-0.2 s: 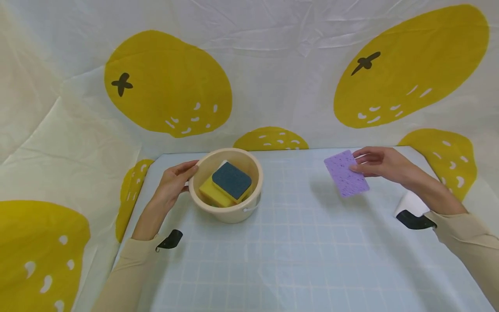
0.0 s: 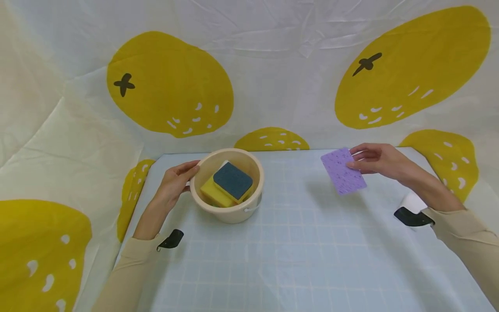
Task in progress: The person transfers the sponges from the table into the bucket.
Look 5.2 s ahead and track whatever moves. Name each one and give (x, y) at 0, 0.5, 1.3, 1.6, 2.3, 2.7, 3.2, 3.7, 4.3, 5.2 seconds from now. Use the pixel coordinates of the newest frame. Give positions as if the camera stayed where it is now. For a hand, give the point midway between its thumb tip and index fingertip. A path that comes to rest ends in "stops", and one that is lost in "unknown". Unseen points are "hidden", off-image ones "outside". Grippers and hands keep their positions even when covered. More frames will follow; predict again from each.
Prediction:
purple sponge: (343, 171) (327, 163) (284, 159) (269, 160) (234, 169) (221, 175) (216, 181) stops
right hand: (351, 159) (332, 151) (289, 147) (272, 148) (237, 157) (223, 165) (214, 171) (215, 176) (227, 171) (271, 161)

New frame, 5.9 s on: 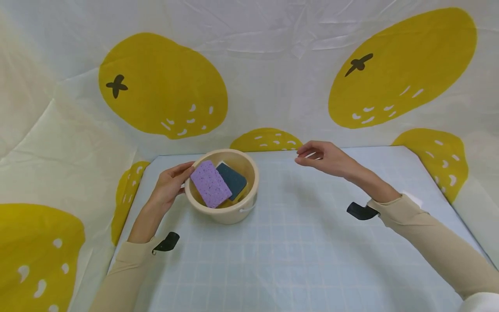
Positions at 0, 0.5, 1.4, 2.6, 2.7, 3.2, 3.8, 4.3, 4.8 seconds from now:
right hand: (298, 159) (319, 162) (364, 171) (414, 192) (420, 193) (431, 200) (422, 206) (426, 205) (426, 200)

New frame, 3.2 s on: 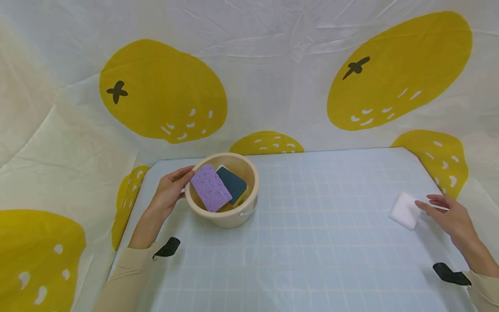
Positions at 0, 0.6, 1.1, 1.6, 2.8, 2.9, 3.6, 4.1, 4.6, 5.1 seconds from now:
white sponge: (406, 211) (404, 211) (406, 211) (404, 208) (385, 180) (382, 177) (355, 165) (333, 159) (315, 155) (294, 151)
right hand: (431, 201) (422, 208) (426, 206) (426, 202) (403, 168) (400, 166) (373, 151) (349, 145) (326, 140) (302, 137)

